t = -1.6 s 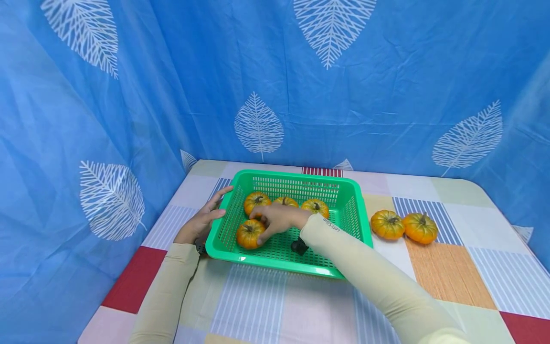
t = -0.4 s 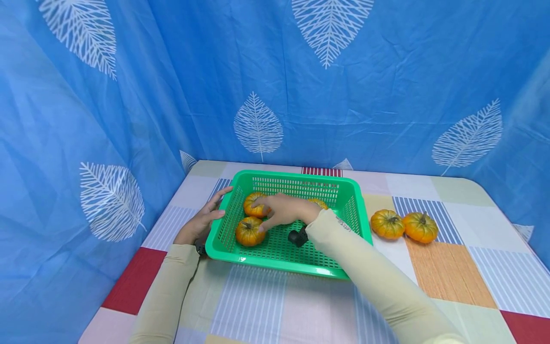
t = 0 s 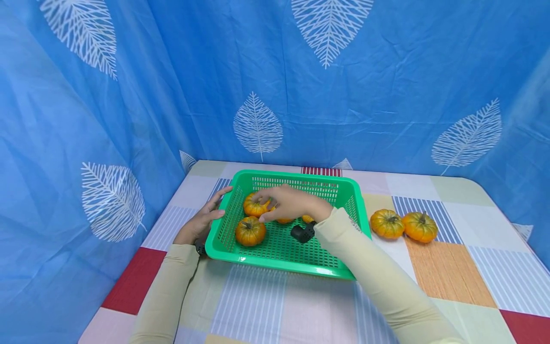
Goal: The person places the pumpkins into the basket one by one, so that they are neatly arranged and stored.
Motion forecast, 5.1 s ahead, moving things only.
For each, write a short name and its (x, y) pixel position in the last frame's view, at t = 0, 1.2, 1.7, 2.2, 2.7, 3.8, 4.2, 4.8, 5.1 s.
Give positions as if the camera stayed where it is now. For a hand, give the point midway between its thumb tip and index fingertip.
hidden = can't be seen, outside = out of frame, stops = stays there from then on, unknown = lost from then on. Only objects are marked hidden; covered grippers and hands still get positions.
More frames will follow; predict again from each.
right hand: (257, 211) (284, 196) (300, 195) (321, 191) (340, 195) (385, 201) (398, 202) (424, 199) (434, 199)

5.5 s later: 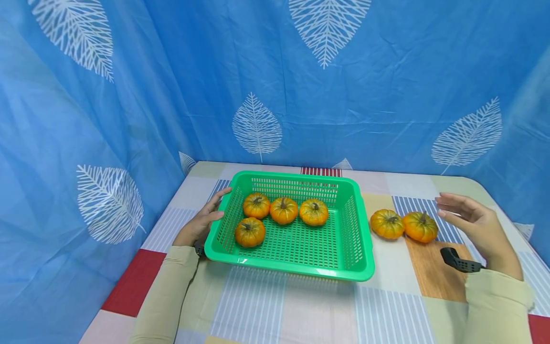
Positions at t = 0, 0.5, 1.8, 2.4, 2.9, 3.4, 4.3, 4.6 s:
small orange pumpkin: (420, 227) (420, 227) (421, 228) (424, 221) (426, 215) (426, 210) (421, 206) (416, 206)
right hand: (443, 205) (436, 211) (428, 224) (431, 217) (434, 209) (435, 206) (429, 203) (425, 202)

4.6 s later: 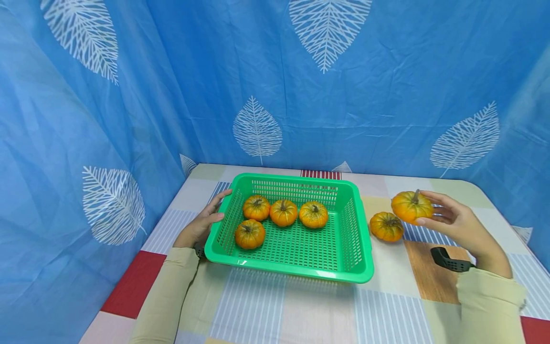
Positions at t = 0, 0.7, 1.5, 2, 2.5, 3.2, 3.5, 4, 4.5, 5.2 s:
small orange pumpkin: (412, 207) (399, 209) (383, 212) (373, 216) (360, 219) (341, 226) (334, 226) (317, 227) (305, 230) (291, 233)
right hand: (423, 205) (409, 207) (392, 212) (381, 216) (368, 218) (346, 224) (339, 224) (320, 223) (307, 227) (291, 230)

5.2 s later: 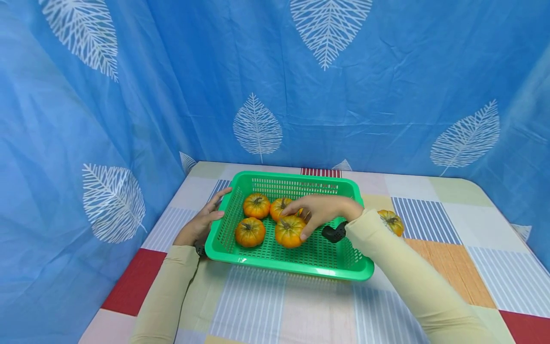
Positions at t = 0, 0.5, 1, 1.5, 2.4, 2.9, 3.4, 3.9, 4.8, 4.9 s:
right hand: (291, 228) (288, 231) (286, 235) (285, 236) (286, 227) (288, 220) (297, 214) (314, 209) (359, 201) (365, 200)

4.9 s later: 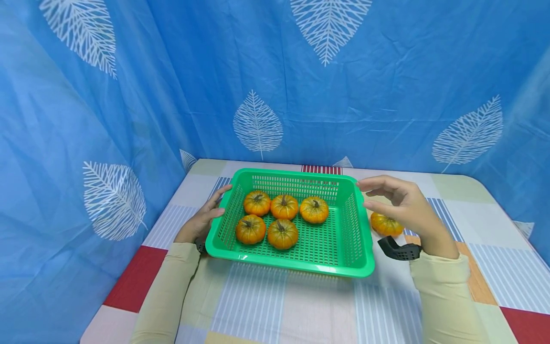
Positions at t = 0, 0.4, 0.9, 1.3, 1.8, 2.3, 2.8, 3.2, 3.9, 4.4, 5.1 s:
small orange pumpkin: (388, 223) (388, 223) (388, 223) (388, 223) (388, 223) (388, 223) (387, 221) (387, 221) (389, 216) (392, 205) (384, 201)
right hand: (366, 197) (385, 195) (396, 196) (402, 199) (404, 207) (400, 214) (395, 217) (395, 219) (397, 213) (402, 204) (396, 200)

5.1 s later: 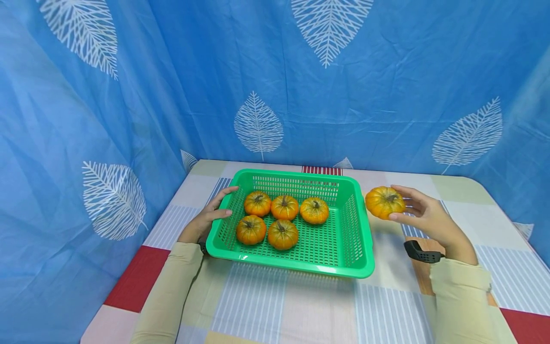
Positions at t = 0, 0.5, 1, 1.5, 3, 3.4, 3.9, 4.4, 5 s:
small orange pumpkin: (385, 203) (377, 205) (366, 208) (352, 211) (321, 227) (317, 231) (317, 235) stops
right hand: (396, 201) (385, 204) (374, 206) (360, 208) (322, 222) (318, 228) stops

